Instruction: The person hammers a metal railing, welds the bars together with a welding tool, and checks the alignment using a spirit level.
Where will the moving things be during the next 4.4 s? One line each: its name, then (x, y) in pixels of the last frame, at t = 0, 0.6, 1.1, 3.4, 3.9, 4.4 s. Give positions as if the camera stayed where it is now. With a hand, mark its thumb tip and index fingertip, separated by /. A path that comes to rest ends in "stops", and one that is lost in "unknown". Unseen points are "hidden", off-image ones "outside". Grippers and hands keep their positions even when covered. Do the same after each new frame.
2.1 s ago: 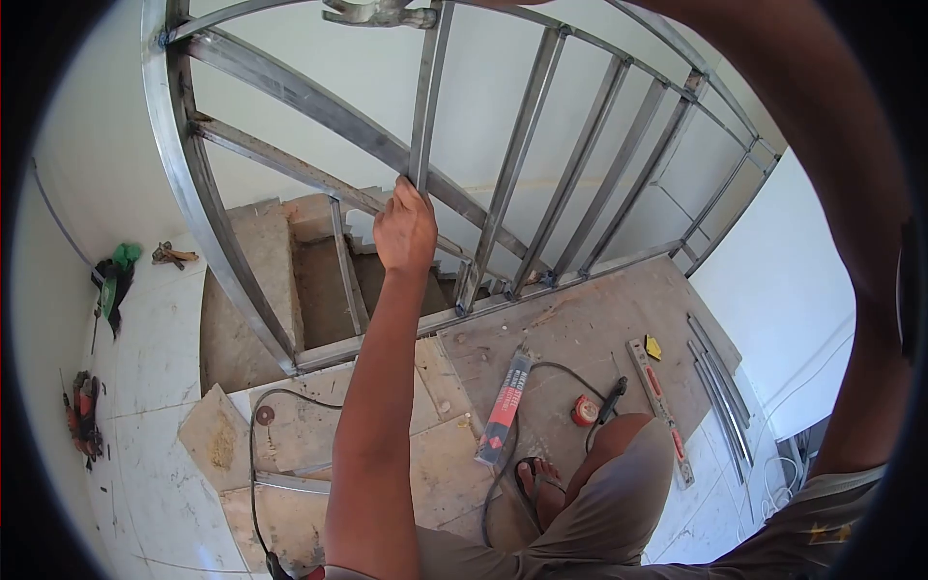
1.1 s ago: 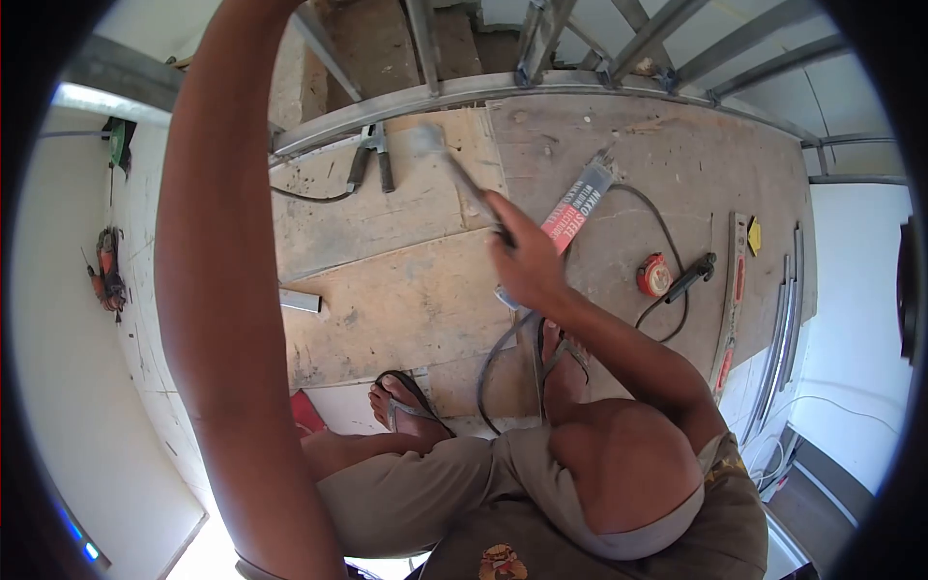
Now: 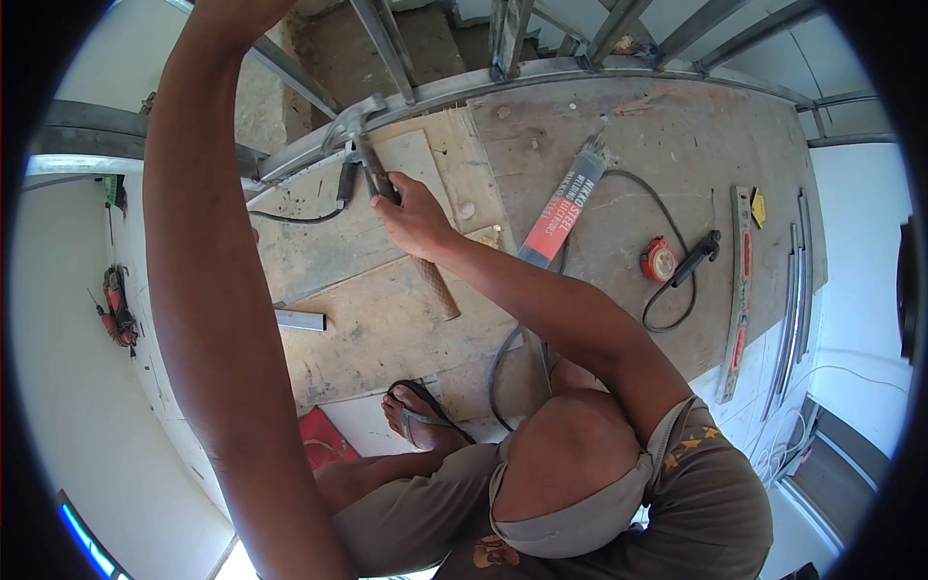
claw hammer: (392, 200) (399, 203) (418, 202) hidden hidden (452, 175)
right hand: (376, 197)/(385, 195) (384, 202)/(390, 193) (405, 210)/(409, 201) unknown

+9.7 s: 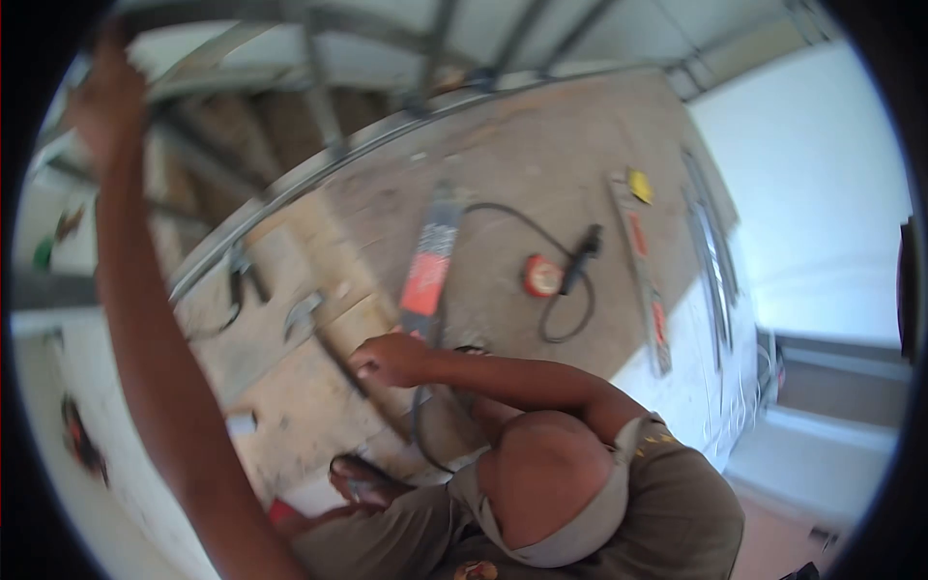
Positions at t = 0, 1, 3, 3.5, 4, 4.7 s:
black welding electrode holder: (580, 258) (587, 252) hidden (310, 276) (285, 289) (248, 309)
right hand: (366, 377)/(366, 367) (567, 259)/(587, 254) unknown

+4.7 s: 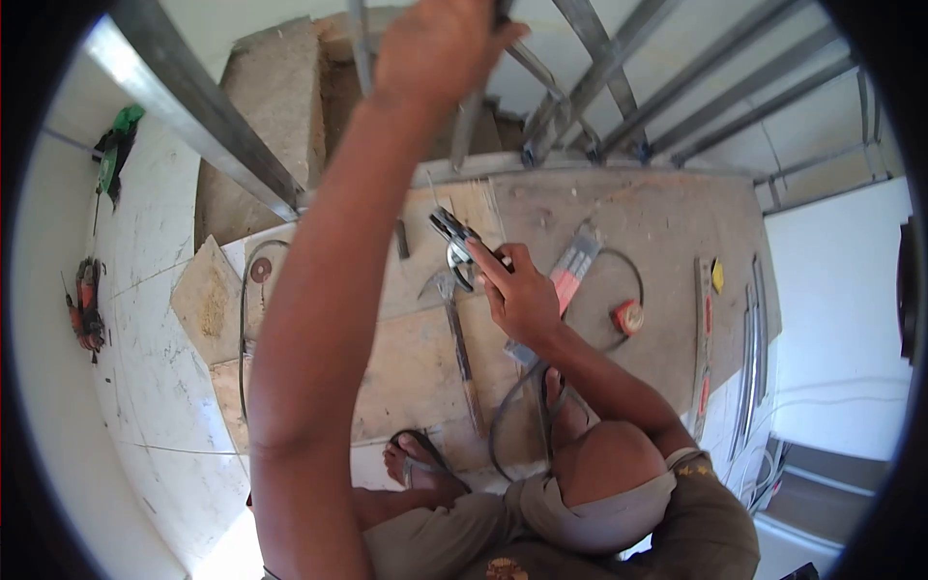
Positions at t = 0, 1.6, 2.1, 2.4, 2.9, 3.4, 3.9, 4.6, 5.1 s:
black welding electrode holder: (464, 244) (490, 257) (483, 218) (482, 218) (480, 219) (473, 215) (477, 213) (474, 218) (465, 217)
left hand: (516, 28)/outside outside outside outside outside stops
right hand: (488, 281)/(475, 243) (512, 285)/(501, 253) (504, 254)/(493, 218) (501, 253)/(492, 220) (498, 258)/(487, 218) (493, 258)/(482, 216) (497, 260)/(482, 213) (499, 266)/(482, 220) (487, 263)/(474, 233)

